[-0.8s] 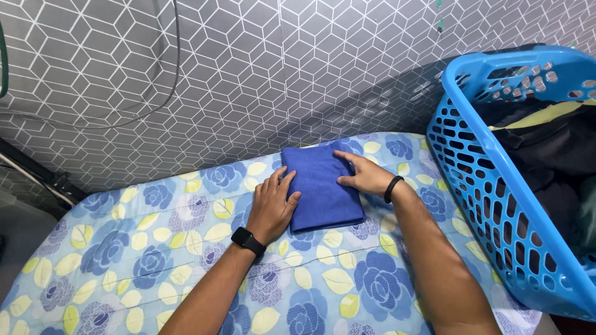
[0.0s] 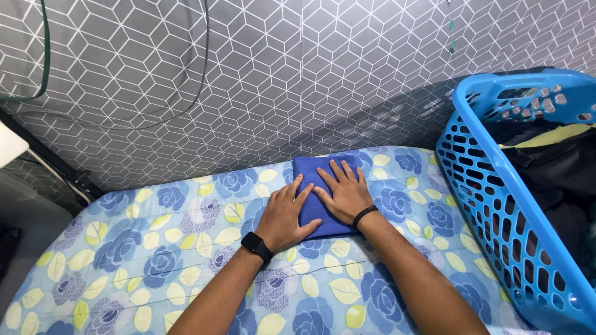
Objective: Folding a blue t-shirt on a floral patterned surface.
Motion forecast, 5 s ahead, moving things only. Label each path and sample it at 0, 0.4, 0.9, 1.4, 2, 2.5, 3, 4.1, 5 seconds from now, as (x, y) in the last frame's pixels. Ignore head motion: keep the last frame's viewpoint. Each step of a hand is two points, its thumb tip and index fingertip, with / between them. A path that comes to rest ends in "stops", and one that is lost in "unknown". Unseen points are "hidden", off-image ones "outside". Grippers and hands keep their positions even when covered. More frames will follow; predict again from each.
left hand: (319, 223)/(310, 185) (319, 223)/(310, 185) (318, 223)/(310, 185) (314, 223)/(306, 184) (308, 225)/(305, 183) (311, 226)/(304, 183) (303, 217)/(304, 183) (316, 180)/(307, 163) (307, 182)/(293, 183)
right hand: (316, 190)/(320, 169) (320, 188)/(330, 164) (319, 188)/(330, 164) (306, 197)/(307, 175) (303, 198)/(310, 174) (309, 201)/(309, 174) (308, 201)/(309, 174) (333, 179)/(337, 162) (329, 195)/(348, 169)

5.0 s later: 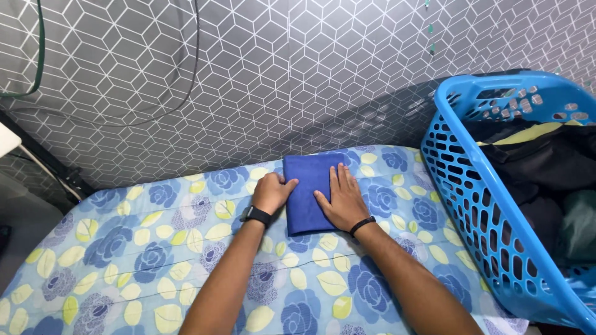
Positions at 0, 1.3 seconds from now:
left hand: (295, 181)/(282, 182) (262, 158)/(272, 131)
right hand: (316, 192)/(334, 167) (323, 179)/(315, 160)

